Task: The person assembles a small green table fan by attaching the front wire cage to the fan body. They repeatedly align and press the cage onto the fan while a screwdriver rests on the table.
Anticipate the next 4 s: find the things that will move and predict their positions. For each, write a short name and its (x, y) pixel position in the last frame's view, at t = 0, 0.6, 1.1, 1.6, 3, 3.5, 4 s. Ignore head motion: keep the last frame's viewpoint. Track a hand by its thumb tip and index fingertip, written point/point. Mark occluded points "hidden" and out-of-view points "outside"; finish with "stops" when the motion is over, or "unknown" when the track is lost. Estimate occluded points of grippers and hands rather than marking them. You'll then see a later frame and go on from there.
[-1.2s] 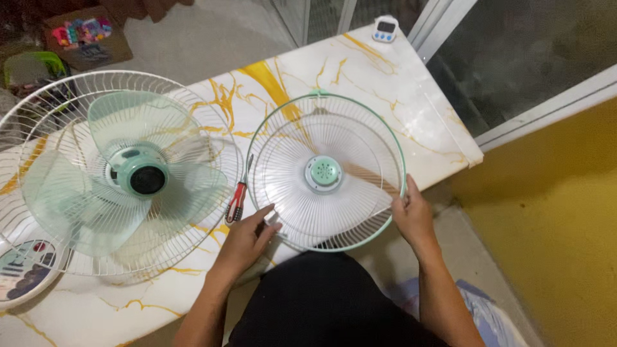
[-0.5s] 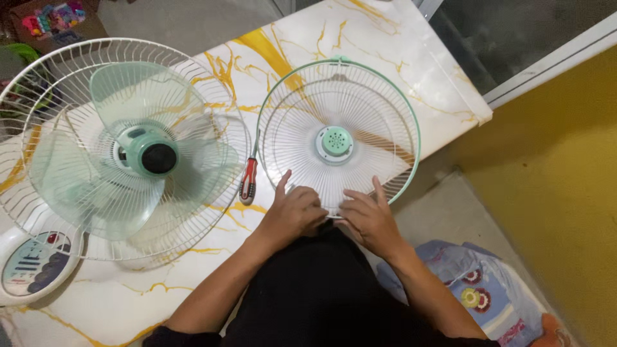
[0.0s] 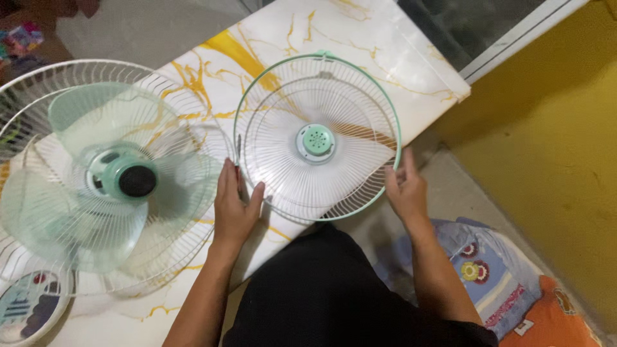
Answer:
round wire fan cage with green rim: (316, 141) (317, 141) (327, 137) (333, 131) (341, 135) (332, 133) (338, 132)
left hand: (260, 186)/(227, 162) (264, 190)/(234, 166) (270, 177)/(251, 161) (287, 176)/(266, 167) (277, 115)/(264, 107) (298, 62)/(295, 61) (278, 82)/(277, 77)
right hand: (388, 168)/(407, 144) (393, 127)/(390, 118) (380, 88)/(382, 84) (368, 72)/(373, 68) (402, 87)/(402, 78) (327, 56)/(328, 53) (353, 58)/(354, 56)

